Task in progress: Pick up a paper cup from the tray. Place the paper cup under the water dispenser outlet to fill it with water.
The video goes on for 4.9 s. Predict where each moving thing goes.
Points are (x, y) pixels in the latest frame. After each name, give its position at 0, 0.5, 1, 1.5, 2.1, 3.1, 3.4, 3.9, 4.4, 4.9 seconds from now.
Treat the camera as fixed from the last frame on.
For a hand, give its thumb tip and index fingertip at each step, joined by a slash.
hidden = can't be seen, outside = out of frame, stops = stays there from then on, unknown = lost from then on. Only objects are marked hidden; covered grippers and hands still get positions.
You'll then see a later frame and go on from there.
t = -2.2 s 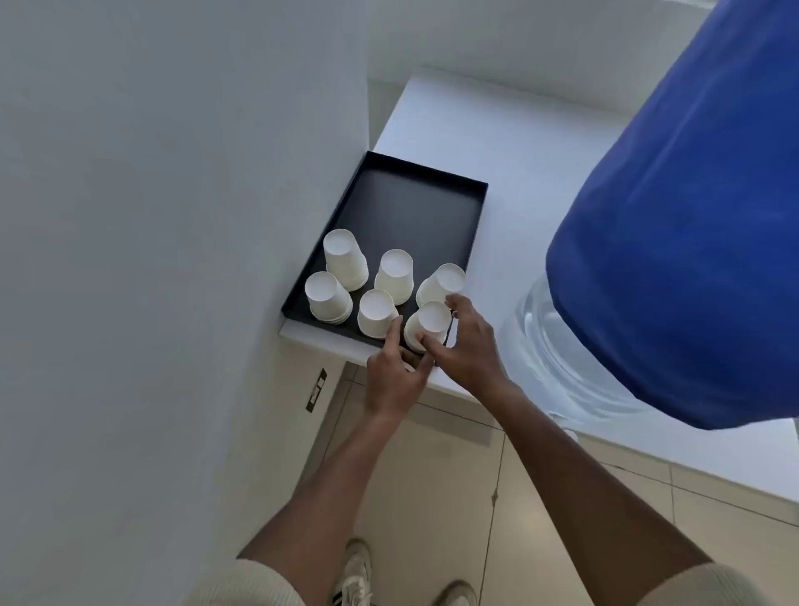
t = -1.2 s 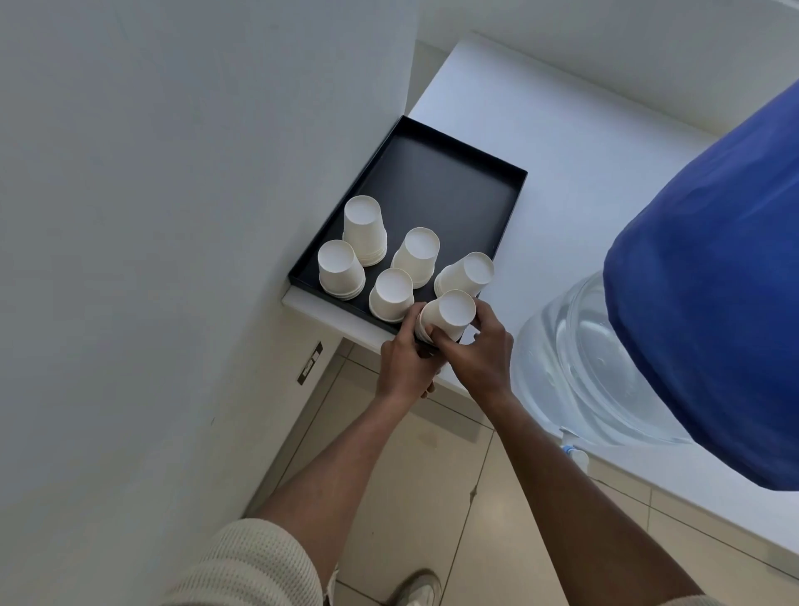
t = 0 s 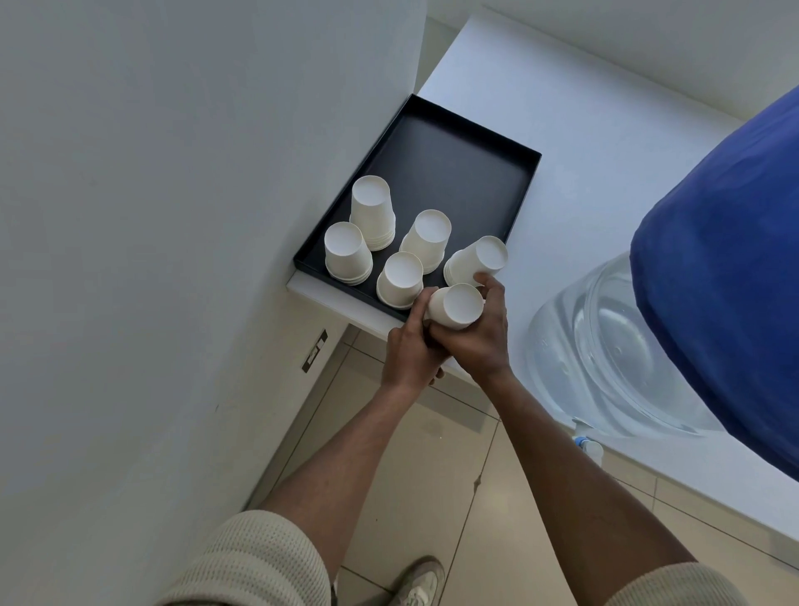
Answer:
white paper cup: (457, 306) (460, 299) (499, 297) (545, 424) (594, 484) (574, 511) (555, 484) (573, 467) (573, 466) (569, 461)
left hand: (443, 338)/(439, 288) (450, 332)/(443, 285) (474, 342)/(432, 284) (507, 382)/(522, 412) (613, 507)/(580, 433) (584, 550)/(573, 478) (570, 502)/(553, 442) (573, 472)/(591, 450) (592, 455)/(597, 441) (616, 449)/(607, 448)
right hand: (428, 323)/(474, 279) (427, 312)/(471, 284) (460, 315)/(512, 272) (505, 444)/(556, 390) (598, 559)/(666, 476) (533, 511)/(581, 489) (526, 485)/(563, 471) (542, 463)/(572, 450) (538, 451)/(578, 444) (535, 449)/(572, 440)

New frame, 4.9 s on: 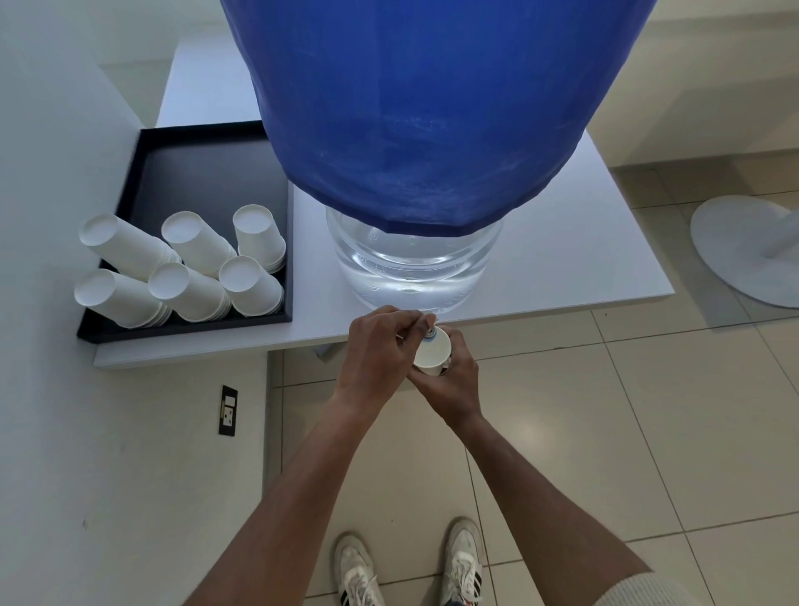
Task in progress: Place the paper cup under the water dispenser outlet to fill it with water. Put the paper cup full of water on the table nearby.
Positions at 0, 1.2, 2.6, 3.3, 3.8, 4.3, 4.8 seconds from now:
white paper cup: (432, 351) (431, 351) (431, 351) (439, 355) (459, 369) (561, 341) (596, 252)
left hand: (428, 314)/(429, 318) (430, 313)/(427, 323) (433, 350)/(436, 357) (429, 349)/(425, 348) (391, 344)/(402, 359) (518, 345)/(530, 349) (539, 248)/(563, 274)
right hand: (401, 361)/(428, 333) (402, 359)/(431, 334) (417, 366)/(427, 337) (416, 365)/(432, 340) (434, 376)/(463, 353) (526, 349)/(562, 325) (569, 268)/(598, 237)

